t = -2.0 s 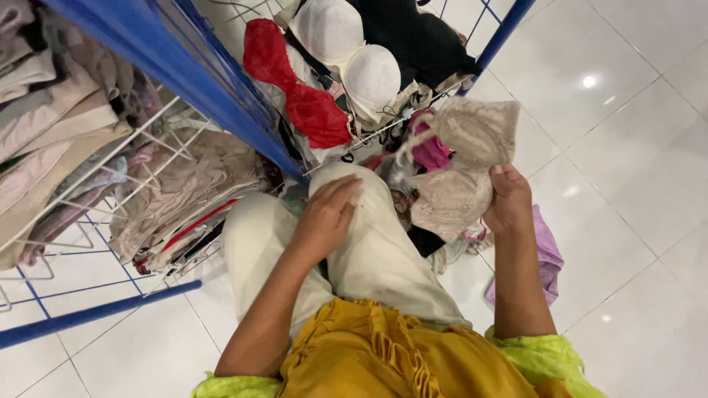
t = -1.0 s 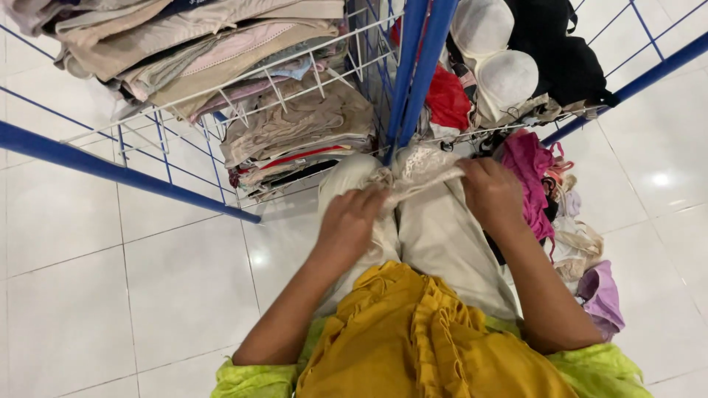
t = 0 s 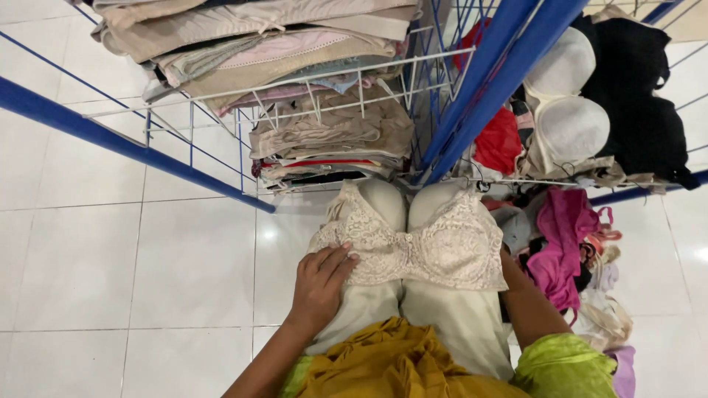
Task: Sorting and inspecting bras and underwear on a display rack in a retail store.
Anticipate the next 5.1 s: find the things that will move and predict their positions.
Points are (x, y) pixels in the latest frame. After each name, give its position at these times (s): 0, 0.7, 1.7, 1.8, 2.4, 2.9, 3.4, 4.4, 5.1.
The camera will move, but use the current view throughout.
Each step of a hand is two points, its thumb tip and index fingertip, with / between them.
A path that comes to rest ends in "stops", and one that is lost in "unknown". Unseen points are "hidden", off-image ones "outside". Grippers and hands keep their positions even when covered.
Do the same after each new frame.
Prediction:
cream lace bra: (407, 241) (412, 240) (395, 344) (395, 344) (395, 344) (395, 344) (395, 344) (395, 344) hidden
light pink lace bra: hidden hidden (524, 272) (447, 303) (435, 275) (469, 249) (424, 259) (422, 245) (415, 262)
left hand: (340, 272)/(353, 257) (336, 266)/(354, 251) (400, 299)/(393, 237) (446, 298)/(416, 215) (425, 202)/(439, 164) (362, 190)/(374, 172) (327, 271)/(338, 251) (328, 259)/(334, 234) (321, 285)/(325, 265)
right hand: (476, 202)/(476, 187) (477, 184)/(479, 177) (612, 204)/(612, 206) (500, 224)/(493, 225) (446, 264)/(457, 226) (613, 225)/(604, 223) (535, 279)/(521, 257) (548, 256)/(532, 244) (541, 294)/(528, 269)

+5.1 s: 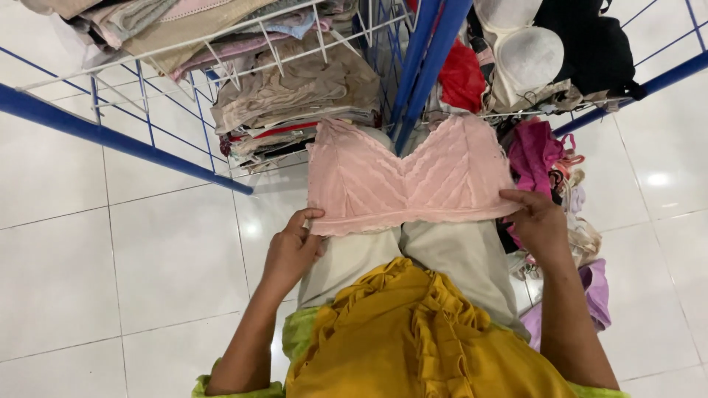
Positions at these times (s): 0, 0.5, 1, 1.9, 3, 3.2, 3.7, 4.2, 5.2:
light pink lace bra: (407, 186) (407, 187) (404, 182) (386, 144) (386, 144) (386, 144) (386, 144) (373, 151) (382, 186)
stack of folded beige underwear: (297, 94) (297, 94) (297, 94) (304, 95) (319, 97) (321, 99) (326, 101) (293, 99) (302, 93)
left hand: (318, 232)/(320, 214) (379, 207)/(365, 164) (367, 202)/(353, 162) (248, 128)/(242, 125) (257, 130)/(247, 113) (261, 133)/(255, 120) (285, 127)/(286, 112) (323, 141)/(324, 131) (310, 204)/(301, 189)
right hand: (525, 212)/(511, 192) (451, 173)/(468, 136) (474, 155)/(492, 128) (360, 102)/(366, 95) (393, 90)/(401, 84) (400, 92)/(403, 90) (391, 111)/(384, 107) (354, 93)/(356, 93) (444, 124)/(454, 115)

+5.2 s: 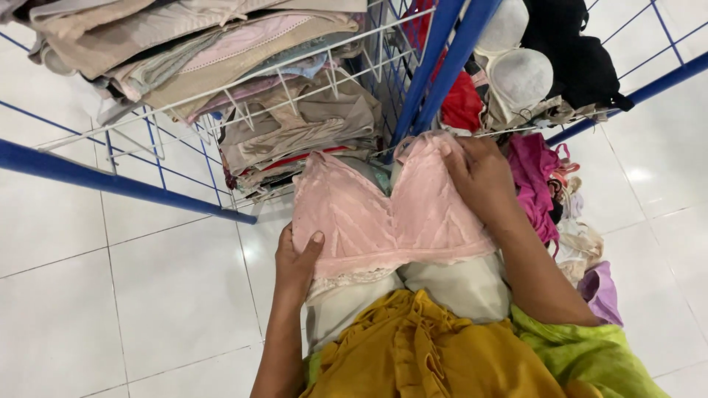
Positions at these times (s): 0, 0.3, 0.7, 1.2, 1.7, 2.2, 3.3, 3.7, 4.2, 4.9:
light pink lace bra: (393, 216) (393, 210) (400, 191) (417, 184) (416, 188) (407, 204) (485, 211) stops
magenta bra: (533, 179) (533, 179) (532, 177) (521, 173) (574, 183) (607, 148) (413, 141) (413, 156) (397, 183) (412, 156)
left hand: (319, 234)/(309, 219) (314, 239)/(303, 225) (312, 234)/(292, 221) (324, 227)/(303, 213) (326, 231)/(307, 216) (325, 234)/(297, 209) (299, 183)/(300, 166) (310, 175)/(307, 160) (324, 188)/(323, 169) (312, 180)/(309, 158)
right hand: (446, 150)/(454, 140) (435, 151)/(436, 153) (499, 199)/(515, 197) (514, 206)/(521, 208) (604, 174)/(606, 176) (638, 146)/(656, 116) (489, 128)/(505, 119) (486, 141)/(525, 152) (441, 147)/(451, 127) (505, 117)/(502, 100)

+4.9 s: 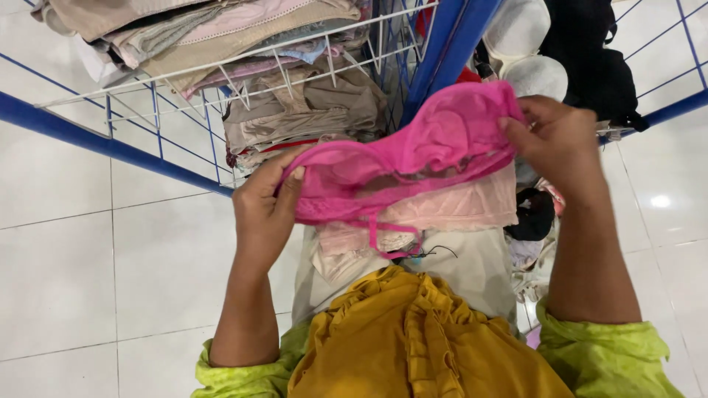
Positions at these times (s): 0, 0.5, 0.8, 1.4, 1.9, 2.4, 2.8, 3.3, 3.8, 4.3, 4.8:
magenta bra: (404, 155) (415, 177) (408, 195) (422, 195) (420, 212) (421, 201) (412, 195) (413, 206) (408, 204) (404, 195) (420, 229)
black mesh bra: (534, 213) (534, 213) hidden hidden hidden hidden hidden hidden (510, 214) (578, 189) (559, 138)
left hand: (303, 171)/(302, 149) (325, 205)/(337, 195) (334, 233)/(345, 214) (396, 182)/(409, 156) (447, 168)/(450, 171) (441, 165)/(440, 147) (366, 175)/(362, 163) (349, 186)/(349, 181) (353, 185)/(352, 178) (347, 181)/(347, 174) (535, 178)/(543, 115)
right hand: (506, 124)/(504, 107) (554, 176)/(545, 169) (525, 182)/(523, 180) (508, 166)/(513, 145) (510, 136)/(507, 150) (490, 136)/(499, 151) (475, 145)/(493, 142) (519, 153)/(509, 150) (498, 221)/(526, 224) (611, 185)/(610, 177) (576, 119)/(574, 110)

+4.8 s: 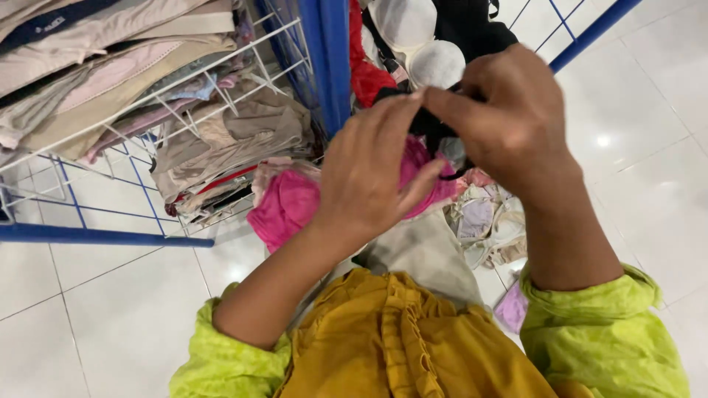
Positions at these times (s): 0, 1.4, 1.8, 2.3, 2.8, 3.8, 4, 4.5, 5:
black mesh bra: (431, 116) (354, 199) (346, 199) (346, 193) (361, 181) (361, 180) (361, 193) (331, 229) (328, 226)
lavender bra with cream trim: (478, 216) (478, 216) (478, 216) (478, 216) (478, 216) (499, 96) (453, 99) (509, 154) (320, 205)
left hand: (432, 157)/(411, 99) (291, 258)/(298, 233) (284, 281)/(296, 250) (300, 204)/(282, 185) (283, 221)/(276, 208) (283, 215)/(276, 202) (285, 215)/(279, 202) (278, 223)/(268, 208) (279, 220)/(283, 200)
right hand: (446, 92)/(438, 86) (435, 185)/(412, 150) (433, 212)/(413, 155) (386, 169)/(392, 138) (455, 158)/(458, 155) (554, 156)/(554, 157) (552, 143)/(553, 139) (604, 94)/(602, 83) (336, 274)/(313, 247)

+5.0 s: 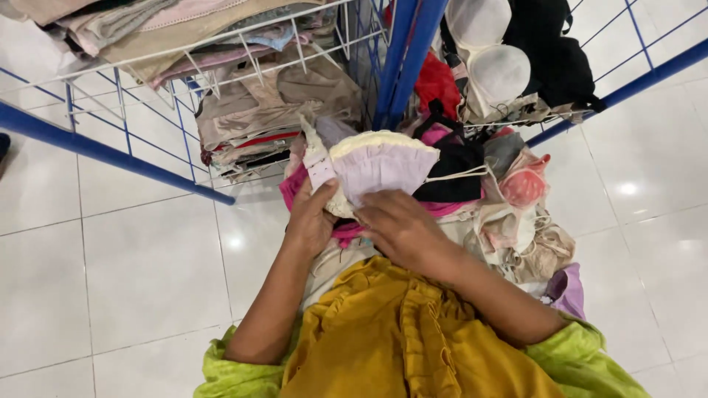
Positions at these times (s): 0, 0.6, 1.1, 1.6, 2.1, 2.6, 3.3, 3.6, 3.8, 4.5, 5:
lavender bra with cream trim: (374, 168) (359, 175) (358, 195) (393, 160) (397, 171) (396, 160) (394, 166) (399, 124) (399, 175) (407, 172) (395, 180)
left hand: (325, 176)/(331, 160) (335, 200)/(330, 172) (340, 202)/(338, 176) (344, 208)/(335, 165) (321, 215)/(332, 205) (317, 231)/(274, 205) (308, 197)/(311, 169) (285, 163)/(298, 129) (309, 210)/(336, 193) (370, 206)/(359, 157) (364, 211)/(347, 165)
right hand: (370, 237)/(358, 205) (432, 193)/(443, 153) (428, 247)/(417, 206) (476, 172)/(473, 139) (478, 139)/(477, 136) (481, 145)/(509, 130) (479, 204)/(468, 177) (516, 129)/(506, 115) (482, 177)/(469, 160) (416, 179)/(433, 133) (484, 207)/(502, 211)

